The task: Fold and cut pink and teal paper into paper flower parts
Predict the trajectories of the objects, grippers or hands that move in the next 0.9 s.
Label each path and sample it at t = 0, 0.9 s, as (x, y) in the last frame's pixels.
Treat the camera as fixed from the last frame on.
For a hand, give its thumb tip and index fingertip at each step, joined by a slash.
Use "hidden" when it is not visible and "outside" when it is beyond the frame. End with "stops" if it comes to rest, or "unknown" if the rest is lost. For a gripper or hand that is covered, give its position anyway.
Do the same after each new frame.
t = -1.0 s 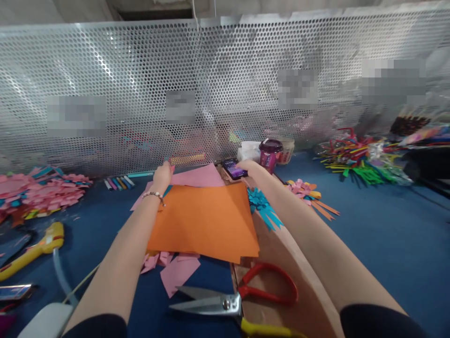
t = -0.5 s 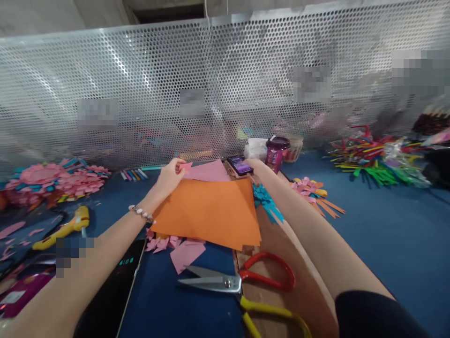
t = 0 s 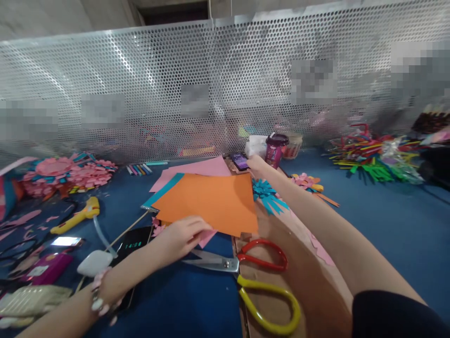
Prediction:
folded pink paper triangle: (198, 180) (228, 234)
left hand: (202, 231)/(212, 231) (225, 239)/(226, 235)
right hand: (245, 161)/(244, 160) (232, 237)/(232, 234)

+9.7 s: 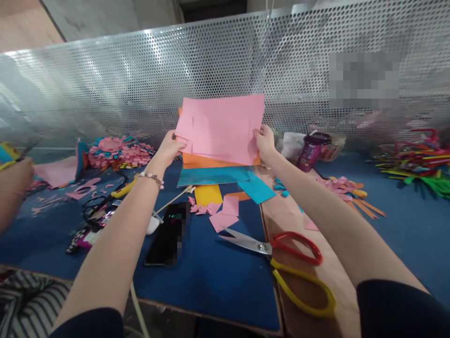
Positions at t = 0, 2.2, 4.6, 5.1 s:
stack of pink and orange paper sheets: (219, 131) (213, 146) (174, 143) (178, 146)
right hand: (251, 130)/(252, 127) (235, 145)/(236, 144) (189, 183)/(186, 183) (203, 188)/(194, 188)

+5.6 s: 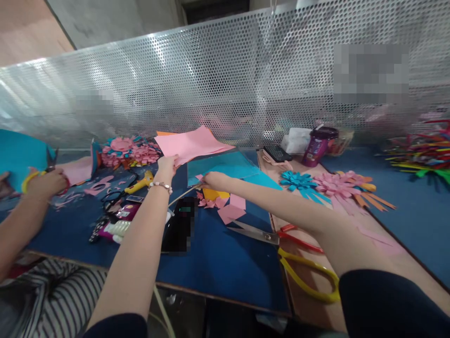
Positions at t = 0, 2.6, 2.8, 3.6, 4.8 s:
stack of pink and orange paper sheets: (193, 145) (224, 165) stops
small teal paper rectangle: (264, 181) (264, 181) (264, 181) (264, 181) (294, 153)
left hand: (180, 155)/(175, 152) (208, 164)/(205, 159) unknown
right hand: (200, 186)/(205, 184) (331, 217)/(322, 207) (326, 218)/(324, 216) (322, 225)/(304, 214) (315, 152)/(307, 146)

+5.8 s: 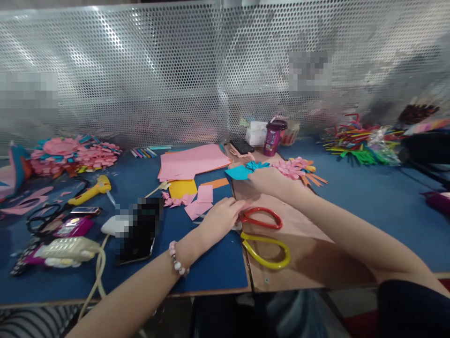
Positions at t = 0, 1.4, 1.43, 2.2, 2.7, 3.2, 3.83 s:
small teal paper rectangle: (239, 173) (192, 157) (192, 155) (197, 156) stops
small yellow paper piece: (183, 189) (183, 189) (183, 189) (180, 187) (182, 185) (182, 182) (189, 170)
left hand: (238, 211)/(246, 205) (179, 177)/(179, 169) (179, 178)/(179, 168) (181, 173)/(181, 166) (174, 186)/(171, 181) (166, 181)/(169, 181) (156, 184)/(160, 184)
right hand: (255, 178)/(254, 180) (196, 175)/(197, 166) (196, 176)/(195, 169) (194, 193)/(190, 193) (191, 190)/(190, 191) (195, 186)/(194, 186) (194, 173)/(192, 173)

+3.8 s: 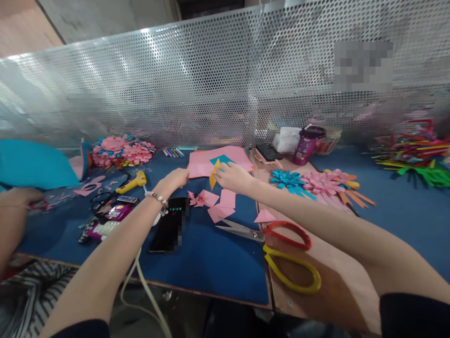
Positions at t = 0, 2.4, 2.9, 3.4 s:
small yellow paper piece: (214, 174) (215, 161) stops
left hand: (183, 183)/(187, 184) (214, 176)/(214, 171) (212, 173)/(214, 172) (216, 176)/(214, 172)
right hand: (220, 178)/(218, 177) (230, 164)/(231, 163) unknown

